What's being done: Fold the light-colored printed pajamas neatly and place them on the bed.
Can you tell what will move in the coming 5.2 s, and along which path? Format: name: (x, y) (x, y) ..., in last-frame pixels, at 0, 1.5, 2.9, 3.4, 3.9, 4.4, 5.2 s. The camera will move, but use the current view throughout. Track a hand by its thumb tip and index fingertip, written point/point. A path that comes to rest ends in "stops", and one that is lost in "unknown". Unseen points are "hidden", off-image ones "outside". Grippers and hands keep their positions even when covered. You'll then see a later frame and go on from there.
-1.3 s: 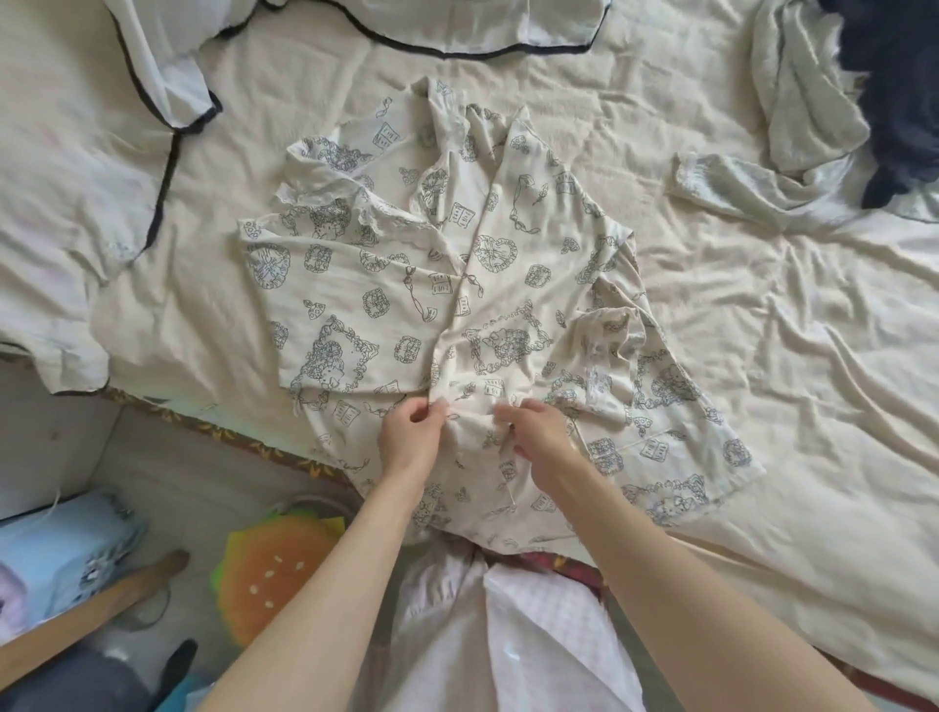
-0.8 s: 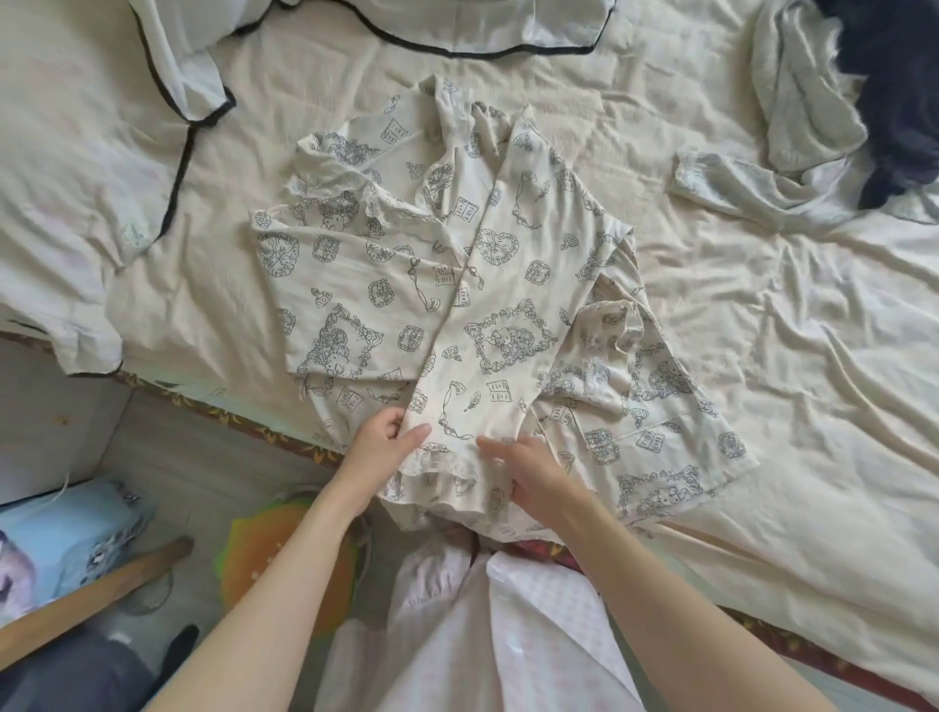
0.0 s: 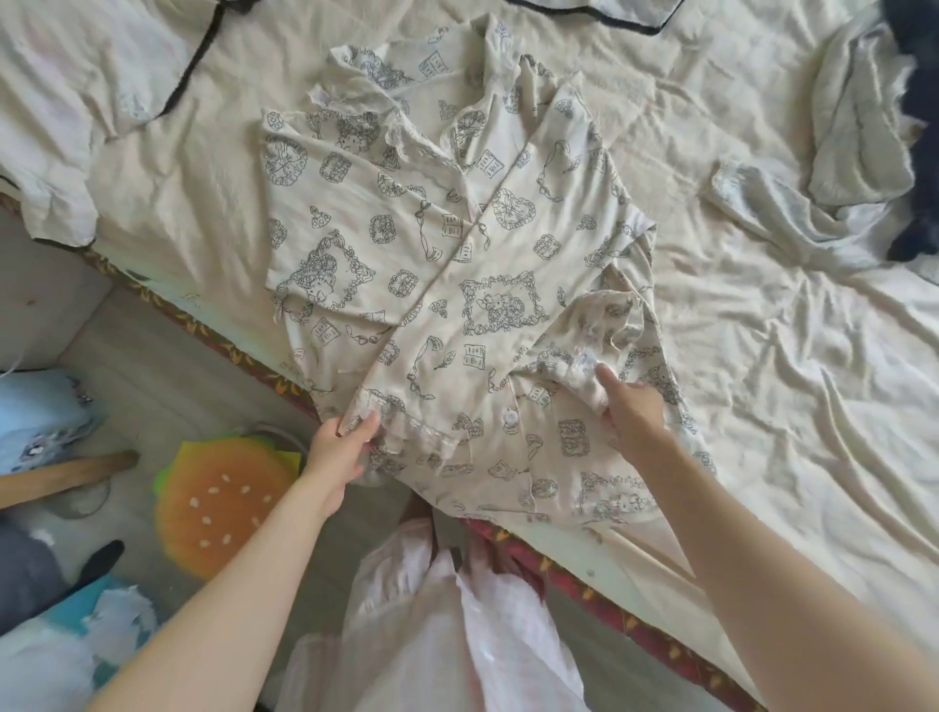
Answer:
light-colored printed pajama top: (472, 286) (477, 322) (516, 400) (483, 250) (472, 197) (472, 197) (471, 227)
left hand: (378, 411)/(366, 408) (338, 529)/(346, 533) (217, 452)/(221, 454) (210, 198)/(211, 199) (320, 215)/(346, 205) (370, 191)/(354, 143) (318, 371)/(327, 384)
right hand: (595, 368)/(607, 396) (686, 463)/(690, 473) (810, 362)/(817, 372) (719, 152)/(714, 146) (567, 159)/(556, 163) (517, 168)/(521, 123) (530, 346)/(522, 305)

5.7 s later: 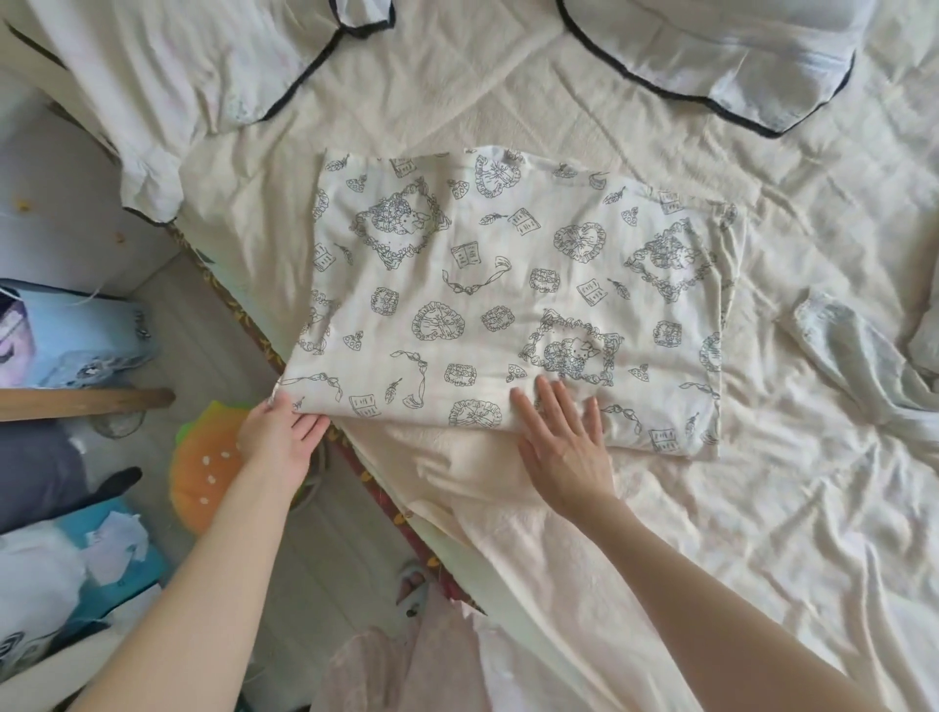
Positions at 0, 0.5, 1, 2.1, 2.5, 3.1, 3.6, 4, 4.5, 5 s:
light-colored printed pajama top: (514, 305) (607, 309) (638, 314) (627, 326) (589, 433) (622, 386) (595, 356) (584, 357) (595, 398) outside
left hand: (289, 391)/(296, 391) (436, 281)/(436, 276) (624, 439)/(662, 389) (534, 396)/(536, 392) (496, 498)/(495, 497) (543, 348)/(524, 383) (529, 280)/(505, 316) (512, 276)/(502, 297) (525, 351)/(507, 336) outside/(595, 691)
right hand: (521, 432)/(515, 385) (612, 385)/(595, 386) (742, 414)/(711, 419) (687, 435)/(687, 442) (653, 553)/(659, 557) (762, 426)/(730, 415) (685, 354)/(680, 355) (676, 336)/(704, 361) (705, 419)/(699, 435) outside

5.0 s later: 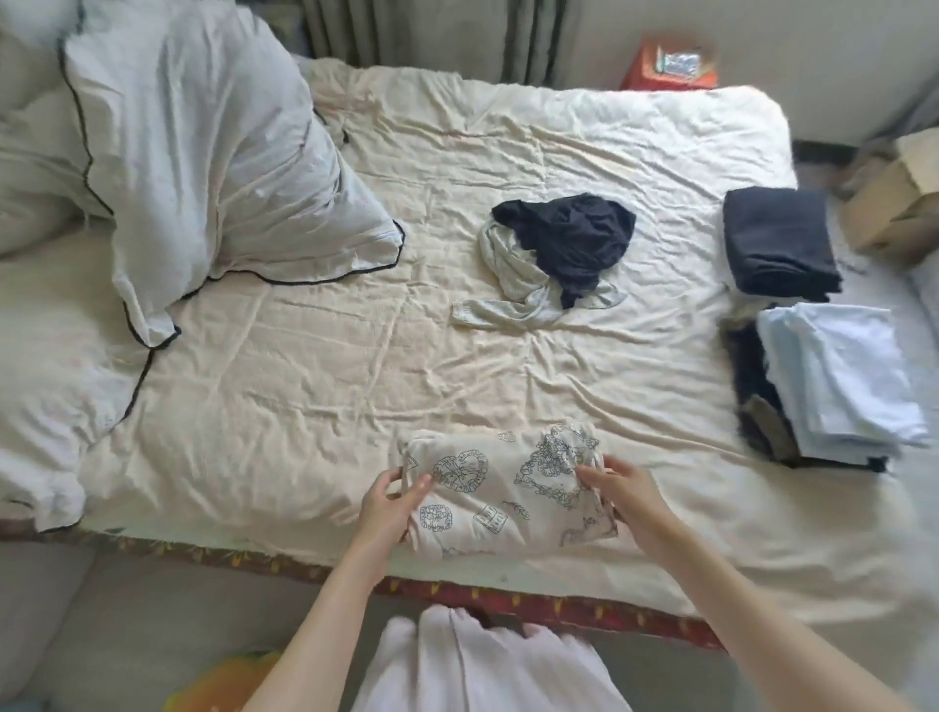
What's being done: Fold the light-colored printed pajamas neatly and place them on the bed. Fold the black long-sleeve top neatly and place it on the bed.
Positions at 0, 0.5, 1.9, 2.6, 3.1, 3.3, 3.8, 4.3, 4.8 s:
light-colored printed pajama top: (506, 492) (707, 548) (805, 235) stops
black long-sleeve top: (572, 239) (572, 239) (572, 239) (572, 239) (572, 239) (572, 244) (612, 278) (653, 366) (658, 377)
left hand: (431, 471)/(417, 468) (658, 512)/(640, 505) (838, 221)/(836, 201) (719, 295)/(725, 274) (594, 283)/(589, 254) (589, 275)/(582, 268) (651, 345)/(640, 344) (651, 382)/(638, 368) (665, 424)/(659, 428)
right hand: (574, 470)/(576, 465) (844, 576)/(835, 567) (837, 260)/(820, 263) (782, 272)/(777, 261) (658, 351)/(649, 316) (653, 355)/(644, 319) (666, 305)/(655, 317) (704, 414)/(699, 412) (696, 358)/(709, 350)

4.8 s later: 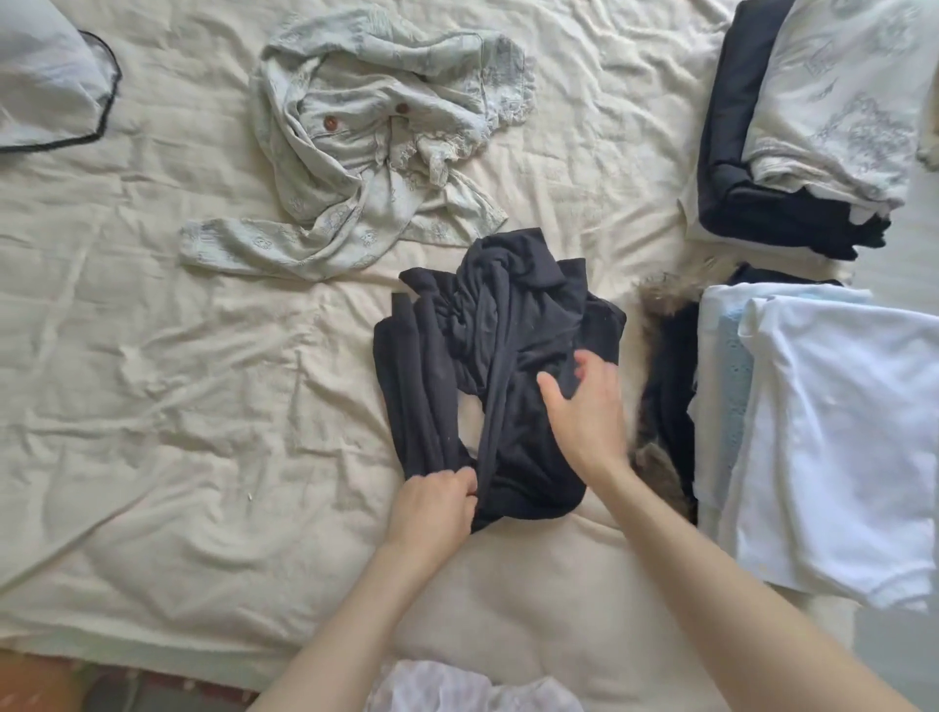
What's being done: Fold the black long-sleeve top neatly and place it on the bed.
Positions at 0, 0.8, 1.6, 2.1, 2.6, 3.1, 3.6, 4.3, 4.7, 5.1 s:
black long-sleeve top: (499, 379) (459, 384) (679, 657) hidden hidden hidden hidden hidden hidden hidden
left hand: (470, 479)/(468, 477) (520, 400)/(530, 376) (809, 263)/(729, 206) unknown
right hand: (545, 367)/(582, 346) (534, 415)/(518, 414) unknown

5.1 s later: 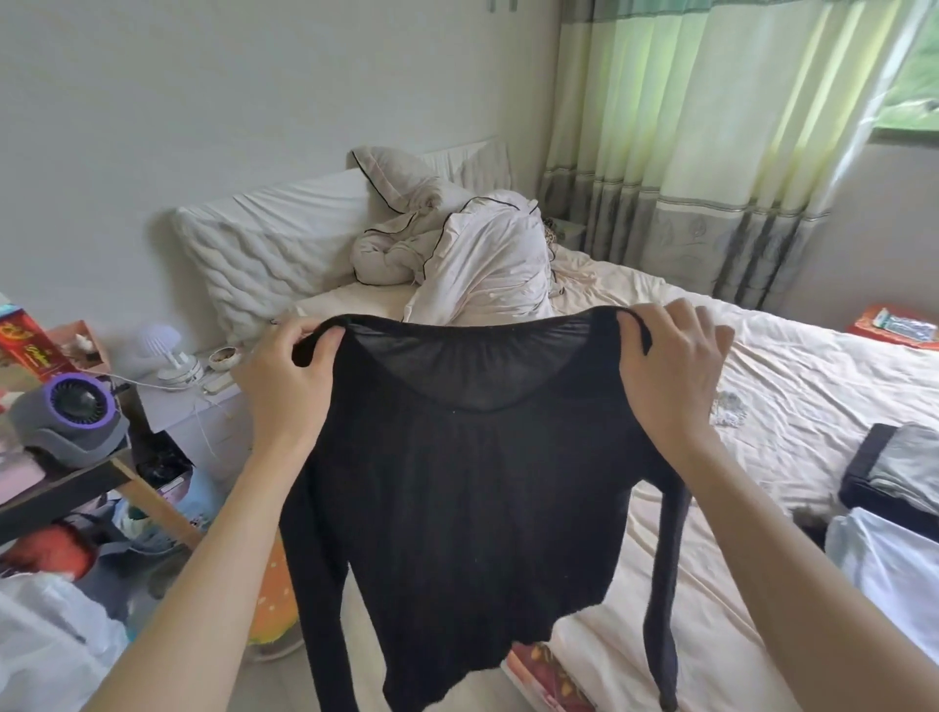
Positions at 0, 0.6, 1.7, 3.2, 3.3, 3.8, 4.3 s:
black long-sleeve top: (469, 506) (459, 401) (461, 432) (460, 423) (459, 419) (444, 407) (439, 391)
left hand: (330, 324)/(328, 326) (394, 272)/(393, 277) (438, 343)/(433, 343) (363, 383)/(360, 388) (359, 392)/(356, 392) (342, 376)/(342, 376) (429, 363)/(433, 364)
right hand: (638, 304)/(637, 318) (522, 271)/(527, 279) (505, 347)/(507, 350) (405, 413)/(416, 401) (399, 419)/(410, 405) (398, 428)/(413, 413) (438, 428)/(454, 418)

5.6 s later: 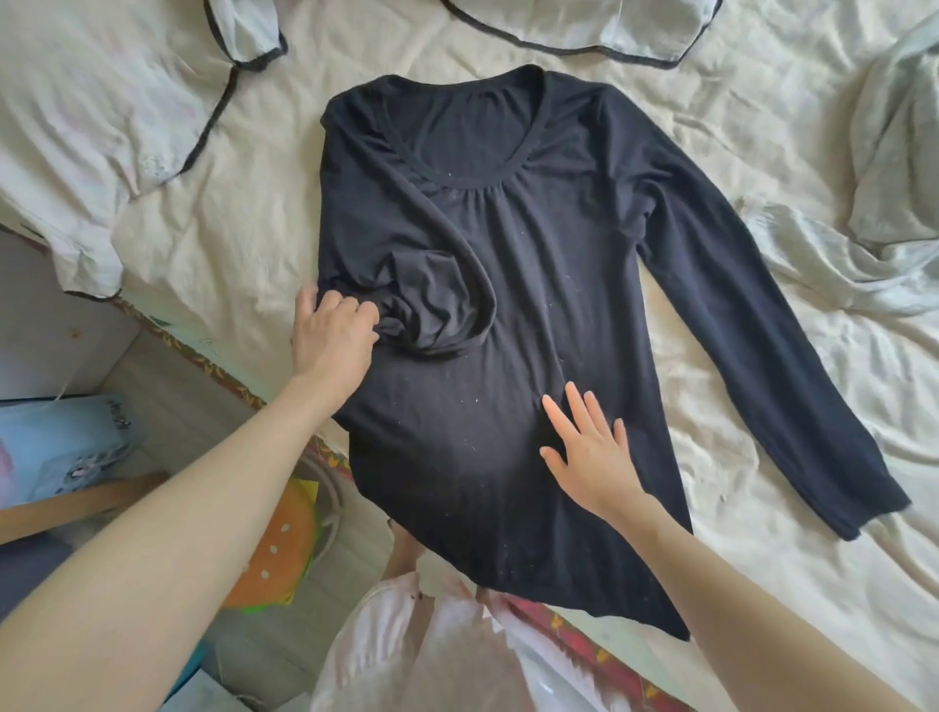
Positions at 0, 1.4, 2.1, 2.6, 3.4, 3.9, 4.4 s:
black long-sleeve top: (499, 345) (503, 336) (502, 341) (505, 348) (475, 317) (445, 300) (476, 327)
left hand: (370, 325)/(365, 316) (574, 448)/(604, 417) (518, 403)/(516, 408) (464, 397)/(449, 384) (328, 282)/(331, 290) (282, 275)/(283, 276) (344, 336)/(348, 334)
right hand: (544, 441)/(546, 392) (667, 432)/(621, 438) (718, 444)/(713, 452) (716, 456)/(732, 446) (351, 134)/(368, 137) (325, 111)/(338, 127) (530, 302)/(528, 300)

